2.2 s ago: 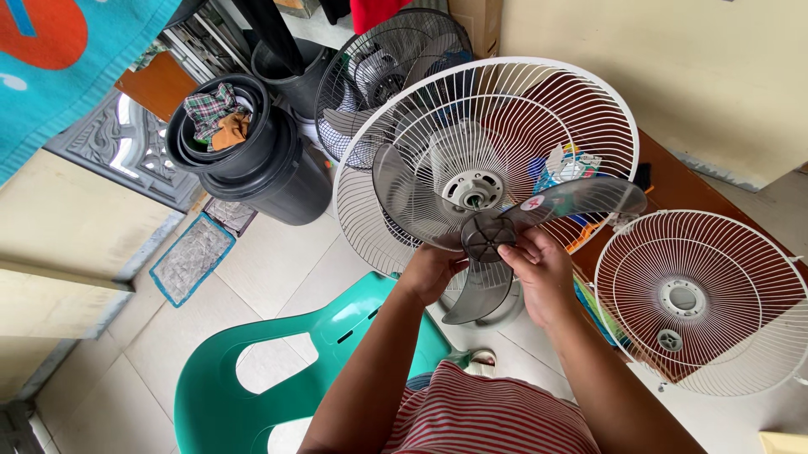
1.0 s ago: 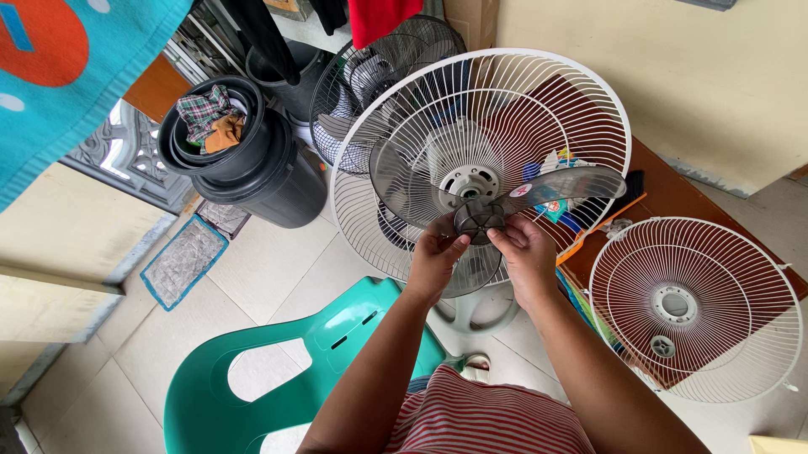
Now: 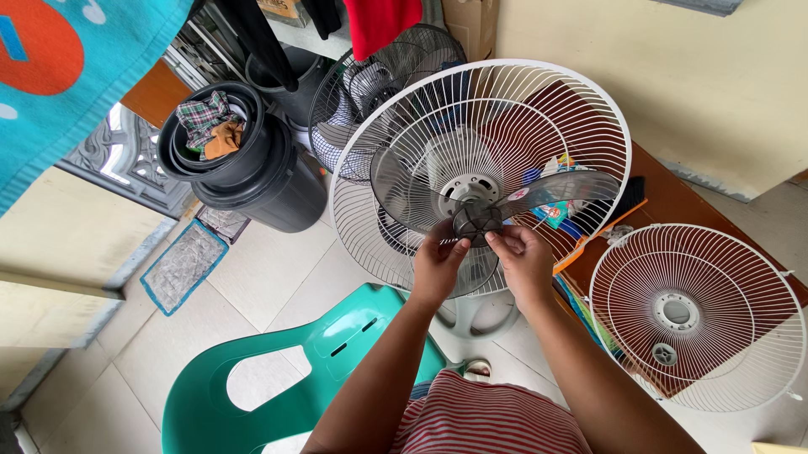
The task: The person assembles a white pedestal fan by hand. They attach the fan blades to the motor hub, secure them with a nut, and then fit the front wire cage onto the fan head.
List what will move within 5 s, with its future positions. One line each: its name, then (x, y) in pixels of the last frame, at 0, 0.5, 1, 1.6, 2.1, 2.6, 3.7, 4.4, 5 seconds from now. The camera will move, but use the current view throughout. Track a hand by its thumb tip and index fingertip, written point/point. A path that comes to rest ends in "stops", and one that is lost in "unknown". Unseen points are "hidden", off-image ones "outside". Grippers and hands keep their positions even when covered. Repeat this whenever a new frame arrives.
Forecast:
translucent gray three-blade fan propeller: (476, 219) (473, 215) (472, 216) (474, 230) (478, 236) (475, 233) (474, 229) (475, 231) (471, 225)
left hand: (466, 241)/(457, 219) (464, 239)/(455, 219) (465, 239)/(456, 216) (428, 262)/(460, 218) (470, 221)/(490, 223) (469, 222)/(484, 225) (454, 204)/(482, 216) (451, 221)/(474, 222) (465, 263)/(438, 245)
right hand: (490, 234)/(495, 230) (480, 240)/(486, 226) (473, 244)/(480, 214) (478, 251)/(492, 222) (470, 266)/(483, 226) (472, 260)/(483, 221) (472, 260)/(477, 222) (474, 258)/(495, 226) (469, 240)/(484, 255)

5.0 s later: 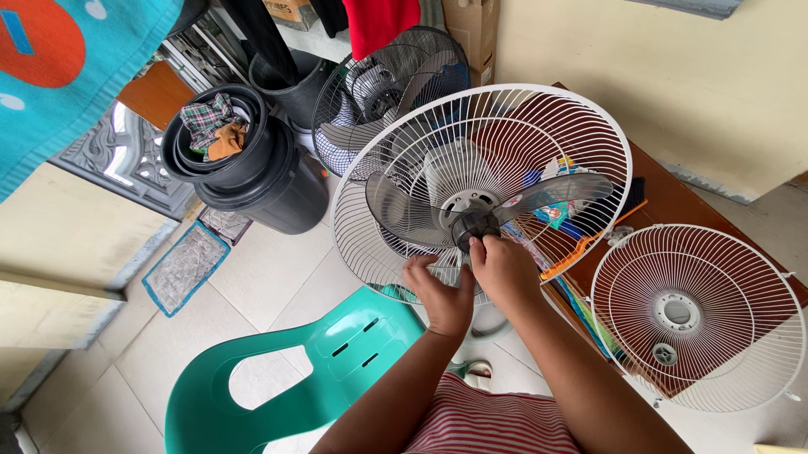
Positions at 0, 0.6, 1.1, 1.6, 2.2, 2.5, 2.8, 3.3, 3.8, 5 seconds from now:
translucent gray three-blade fan propeller: (475, 227) (472, 229) (472, 225) (477, 229) (476, 230) (477, 230) (467, 243) (474, 221) (477, 226) (484, 227)
left hand: (468, 264)/(441, 247) (477, 243)/(482, 223) (438, 227)/(452, 228) (455, 210)/(479, 225) (456, 215)/(476, 224) (454, 216)/(476, 224) (461, 266)/(450, 239) (470, 232)/(458, 219) (486, 246)/(460, 218) (457, 211)/(479, 222)
right hand: (473, 241)/(487, 257) (476, 242)/(482, 255) (484, 247)/(502, 256) (474, 256)/(482, 212) (473, 260)/(478, 216) (472, 258)/(487, 211) (493, 244)/(488, 214) (486, 241)/(485, 221) (493, 239)/(498, 222) (480, 252)/(501, 212)

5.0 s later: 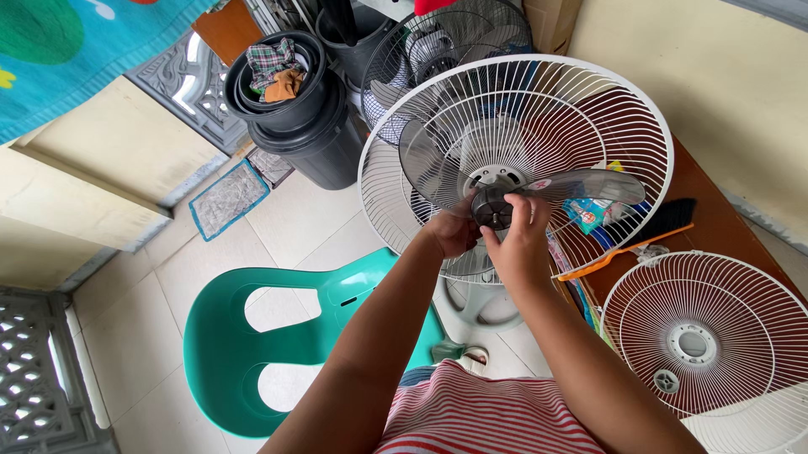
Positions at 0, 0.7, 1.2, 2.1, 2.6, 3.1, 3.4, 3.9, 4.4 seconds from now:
round gray blade cap nut: (665, 381) (665, 381) (665, 381) (665, 381) (665, 381) (665, 381) (656, 381) (733, 397) (638, 337)
left hand: (474, 189)/(493, 204) (482, 182)/(503, 197) (475, 192)/(499, 207) (463, 247)/(451, 237) (582, 368)/(592, 353) (624, 394)/(639, 375) (629, 390)/(650, 392) (712, 413)/(723, 386) (618, 365)/(635, 314)
right hand: (483, 231)/(510, 195) (483, 233)/(514, 197) (478, 237)/(512, 204) (569, 240)/(581, 217) (636, 419)/(646, 430) outside/(676, 453) outside/(679, 453) (742, 437)/(735, 424) (627, 346)/(635, 316)

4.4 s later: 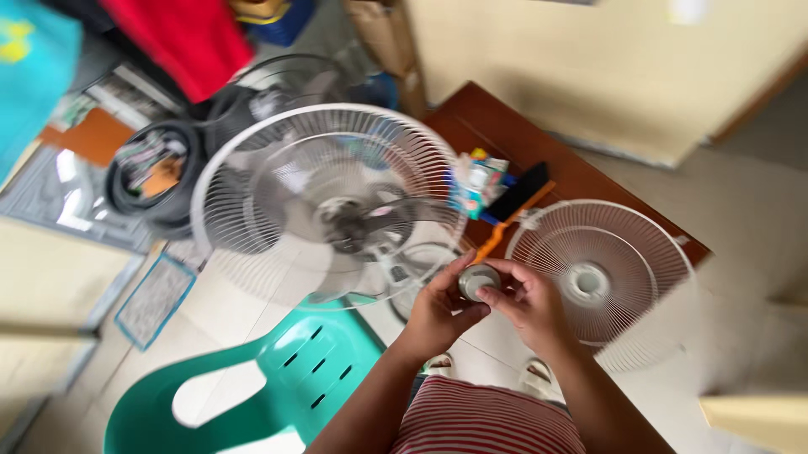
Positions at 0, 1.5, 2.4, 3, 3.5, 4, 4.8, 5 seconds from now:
translucent gray three-blade fan propeller: (347, 227) (344, 225) (333, 227) (338, 257) stops
round gray blade cap nut: (478, 282) (332, 249) (335, 251) (409, 289) (427, 322) (422, 328) (408, 315) (384, 295)
white pedestal fan with rear wire cage: (335, 214) (335, 214) (335, 214) (335, 214) (338, 218) (352, 242) (343, 252) (339, 246)
left hand: (483, 312)/(477, 264) (347, 246)/(339, 229) (346, 246)/(338, 230) (309, 307)/(274, 312) (292, 302)/(269, 266) (322, 350)/(312, 298) (367, 332)/(357, 316) (367, 299)/(351, 288)
right hand: (480, 293)/(481, 266) (345, 262)/(334, 248) (360, 269)/(342, 266) (416, 267)/(409, 273) (425, 302)/(424, 308) (430, 303)/(430, 307) (426, 301)/(410, 292) (407, 279)/(394, 270)

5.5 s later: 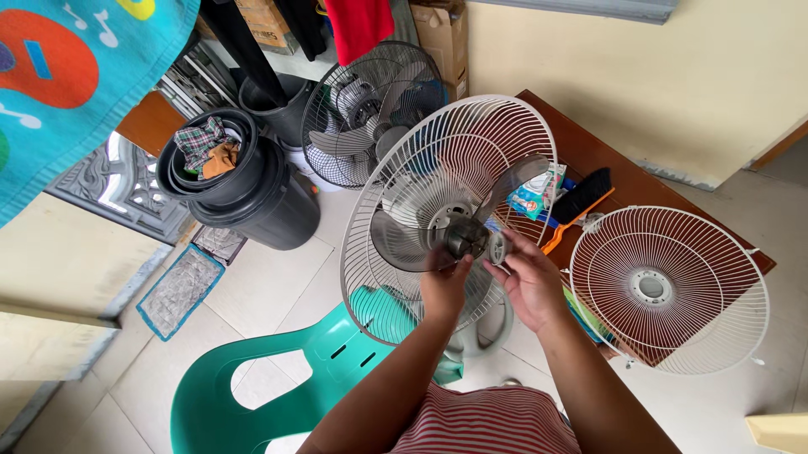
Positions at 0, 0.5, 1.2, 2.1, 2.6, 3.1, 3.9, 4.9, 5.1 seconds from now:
translucent gray three-blade fan propeller: (463, 236) (461, 229) (463, 227) (462, 230) (460, 228) (462, 224) (464, 224) stops
round gray blade cap nut: (496, 248) (480, 244) (481, 243) (483, 247) (479, 239) (485, 238) (492, 233) stops
left hand: (469, 256)/(452, 244) (469, 254)/(450, 232) (467, 255)/(446, 226) stops
right hand: (509, 254)/(505, 232) (488, 261)/(485, 240) (486, 258)/(484, 238) (479, 265)/(475, 249) (494, 261)/(473, 247) (480, 247)/(487, 224) (493, 248)/(498, 227) (493, 252)/(484, 236) (494, 248)/(486, 236)

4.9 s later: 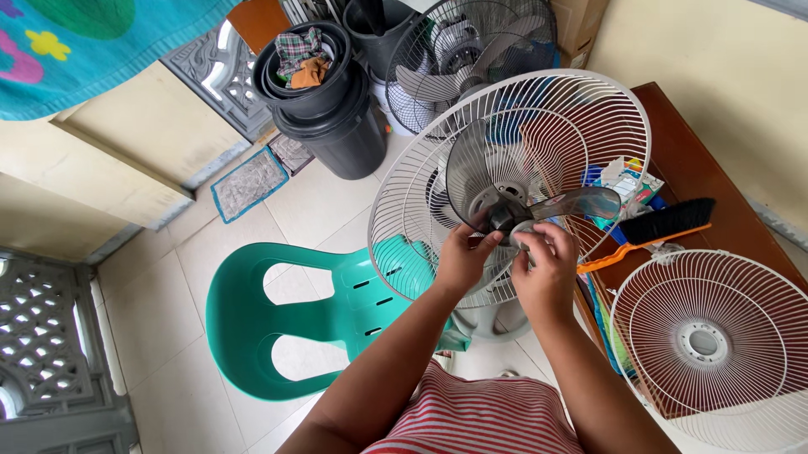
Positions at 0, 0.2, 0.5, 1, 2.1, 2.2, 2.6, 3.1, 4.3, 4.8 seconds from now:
round gray blade cap nut: (524, 235) (524, 233) (521, 233) (519, 234) (527, 236) (520, 236) (518, 235) (519, 241) (512, 253) (538, 235)
left hand: (499, 235)/(488, 210) (497, 234)/(484, 209) (497, 234)/(484, 208) (497, 234)/(485, 208) (497, 234)/(486, 210) (497, 235)/(484, 211) (499, 236)/(486, 215) (498, 238)/(484, 213) (497, 236)/(484, 213) (491, 241)/(464, 224)
right hand: (522, 254)/(517, 235) (524, 251)/(519, 237) (519, 251)/(517, 234) (521, 251)/(516, 236) (525, 253)/(534, 236) (521, 253)/(525, 239) (514, 240)/(533, 225) (508, 251)/(525, 226) (512, 247)/(522, 231) (547, 243)/(554, 219)

